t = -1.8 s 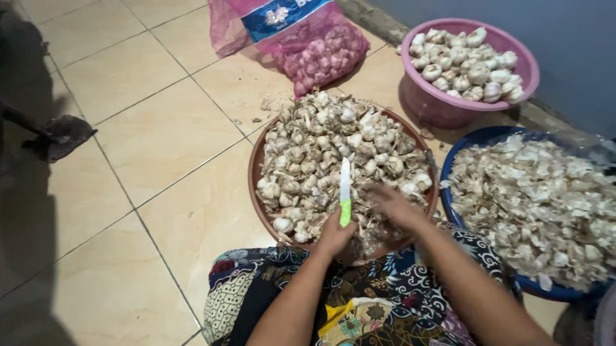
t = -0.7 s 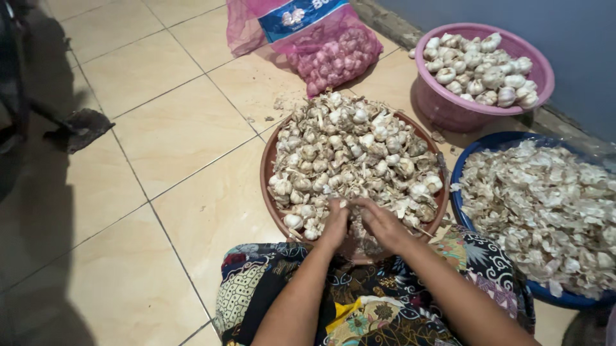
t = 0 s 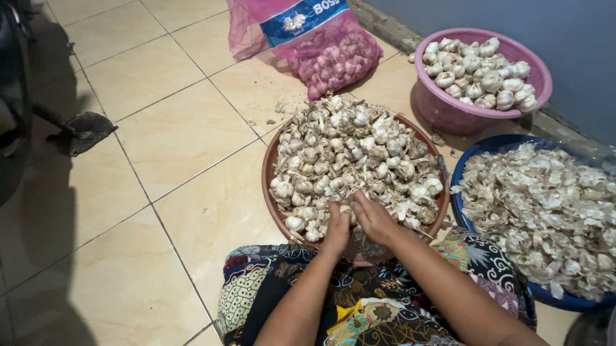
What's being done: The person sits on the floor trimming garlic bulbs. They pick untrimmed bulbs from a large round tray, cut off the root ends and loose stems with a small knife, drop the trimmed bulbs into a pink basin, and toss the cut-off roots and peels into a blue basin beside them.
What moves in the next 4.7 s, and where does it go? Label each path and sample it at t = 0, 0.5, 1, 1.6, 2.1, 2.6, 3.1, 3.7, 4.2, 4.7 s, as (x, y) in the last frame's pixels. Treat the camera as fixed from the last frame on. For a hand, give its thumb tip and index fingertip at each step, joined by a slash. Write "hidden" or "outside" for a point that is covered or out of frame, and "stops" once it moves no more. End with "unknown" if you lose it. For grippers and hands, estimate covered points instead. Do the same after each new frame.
small knife with green handle: hidden (382, 197) (369, 202) (378, 206) (374, 209) (372, 206) (379, 207) (372, 210) (383, 208) (377, 215)
garlic bulb: (347, 212) (351, 205) (349, 218) (357, 215) (353, 224) (356, 227) (354, 216) (355, 224) (357, 218) (353, 213)
left hand: (347, 208)/(345, 203) (355, 212)/(350, 194) (348, 209)/(349, 210) (351, 209)/(349, 208) (349, 212)/(350, 214) (352, 218)/(349, 211) (349, 211)/(351, 209) (367, 234)/(351, 217) (363, 227)/(355, 211) (357, 221)/(347, 205)
right hand: (354, 202)/(350, 198) (372, 193)/(370, 187) (358, 212)/(358, 203) (364, 207)/(363, 200) (360, 215)/(360, 209) (360, 214)/(361, 212) (367, 215)/(371, 206) (357, 214)/(358, 215) (367, 205)/(365, 202) (374, 206)/(366, 199)

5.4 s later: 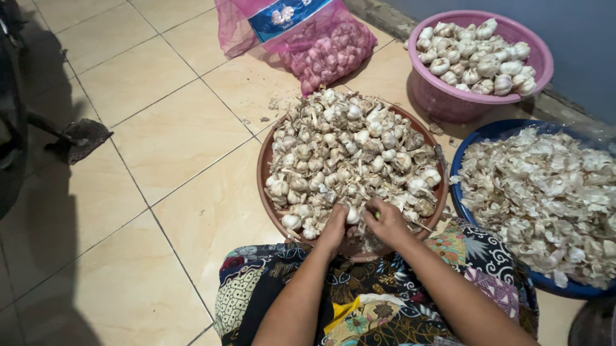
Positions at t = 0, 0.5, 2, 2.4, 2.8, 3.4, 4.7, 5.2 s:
small knife with green handle: (374, 211) (387, 203) (366, 205) hidden hidden hidden (367, 203) (371, 202)
garlic bulb: (353, 215) (373, 198) hidden hidden hidden hidden hidden hidden
left hand: (345, 205)/(352, 213) (355, 210)/(355, 212) (338, 198)/(341, 197) (343, 203)/(341, 204) (352, 210)/(351, 205) (348, 210)/(340, 200) (343, 207)/(342, 208) (365, 225)/(348, 204)
right hand: (362, 212)/(365, 206) (369, 204)/(376, 192) (351, 215)/(351, 207) (349, 213)/(354, 204) (361, 207)/(366, 196) (368, 207)/(359, 199) (350, 214)/(352, 206) (360, 210)/(363, 205)

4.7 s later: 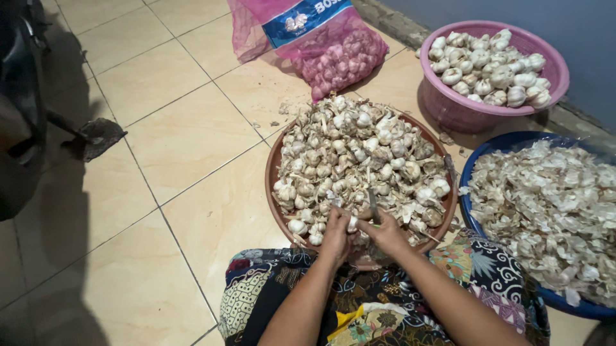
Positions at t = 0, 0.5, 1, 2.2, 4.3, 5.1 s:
small knife with green handle: (374, 210) (378, 209) (381, 217) (375, 190) hidden (415, 178)
garlic bulb: (352, 224) (362, 225) (367, 221) hidden hidden hidden
left hand: (350, 214)/(349, 214) (372, 232)/(355, 211) (357, 212)/(357, 218) (371, 220)/(363, 206) unknown
right hand: (356, 220)/(359, 213) (367, 217)/(369, 212) (365, 226)/(370, 208) (370, 186)/(359, 181) (460, 86)/(475, 66) (409, 172)/(392, 169)

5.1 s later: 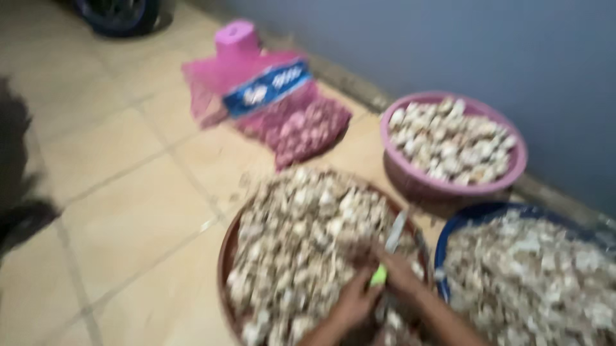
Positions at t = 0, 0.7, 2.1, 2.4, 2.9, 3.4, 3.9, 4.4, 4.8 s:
small knife with green handle: (388, 250) hidden (358, 279) (360, 290) (359, 290) (358, 289) (357, 289) hidden hidden
garlic bulb: hidden hidden (332, 298) (332, 303) (332, 306) (331, 306) (334, 311) stops
left hand: (381, 286)/(374, 266) (308, 303)/(307, 300) (339, 314)/(325, 292) (344, 316)/(326, 290) (339, 316)/(328, 293) (326, 300)/(326, 291) (326, 299)/(329, 291) (326, 300)/(322, 292) (325, 302)/(318, 296)
right hand: (379, 246)/(363, 240) (365, 295)/(367, 283) (342, 294)/(342, 283) (338, 303)/(341, 286) (352, 308)/(344, 291) (339, 308)/(338, 287) (339, 292)/(340, 291) (348, 307)/(337, 293) (339, 307)/(337, 294)

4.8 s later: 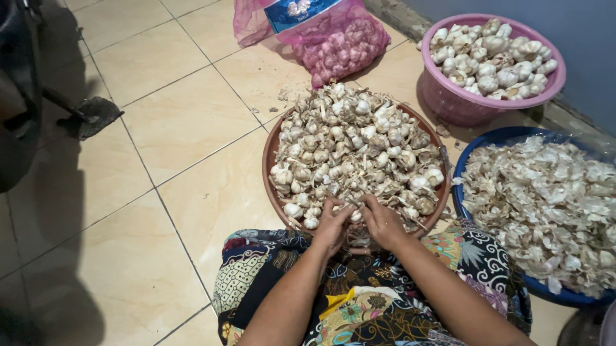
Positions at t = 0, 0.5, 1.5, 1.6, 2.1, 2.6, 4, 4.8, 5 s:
small knife with green handle: hidden hidden (385, 204) (380, 201) (377, 203) (377, 200) (378, 201) (382, 217) (372, 210)
garlic bulb: (354, 213) (349, 207) (352, 200) (356, 200) (356, 209) (359, 210) (351, 205) (344, 198) (347, 201)
left hand: (350, 206)/(344, 203) (356, 209)/(343, 205) (347, 204)/(346, 191) (349, 204)/(348, 191) (362, 218)/(353, 202) (361, 215)/(357, 201) (354, 207)/(350, 200) (348, 201)/(342, 191) (349, 202)/(345, 193)
right hand: (363, 208)/(362, 200) (361, 198)/(361, 196) (371, 194)/(369, 185) (365, 199)/(365, 192) (363, 204)/(363, 202) (364, 197)/(365, 197) (364, 206)/(367, 204) (372, 207)/(365, 191) (366, 212)/(360, 197)

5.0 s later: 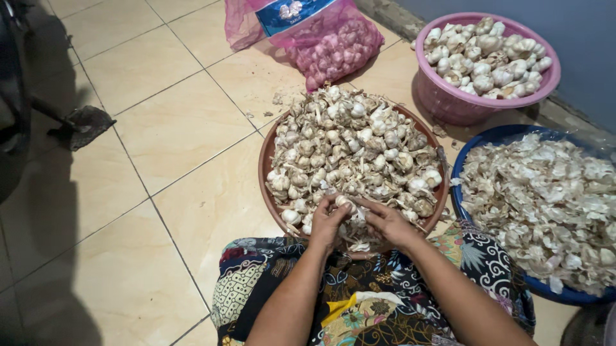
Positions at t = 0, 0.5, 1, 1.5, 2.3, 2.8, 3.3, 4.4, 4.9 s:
small knife with green handle: (371, 212) (364, 213) (357, 214) (349, 215) (356, 216) (360, 217) (484, 115) hidden hidden
garlic bulb: (345, 204) (346, 208) (352, 219) (339, 215) (340, 216) (354, 221) (494, 66) hidden hidden
left hand: (347, 205)/(343, 196) (351, 207)/(349, 200) (346, 204)/(352, 204) (330, 199)/(343, 208) (333, 202)/(346, 211) (341, 204)/(358, 219) (346, 201)/(348, 204) (346, 200)/(352, 201) (334, 197)/(334, 195)
right hand: (365, 215)/(358, 200) (363, 214)/(367, 204) (361, 214)/(365, 204) (352, 223)/(344, 209) (364, 213)/(360, 197) (355, 229)/(359, 203) (473, 95)/(462, 99) (375, 197)/(377, 188) (365, 219)/(361, 204)

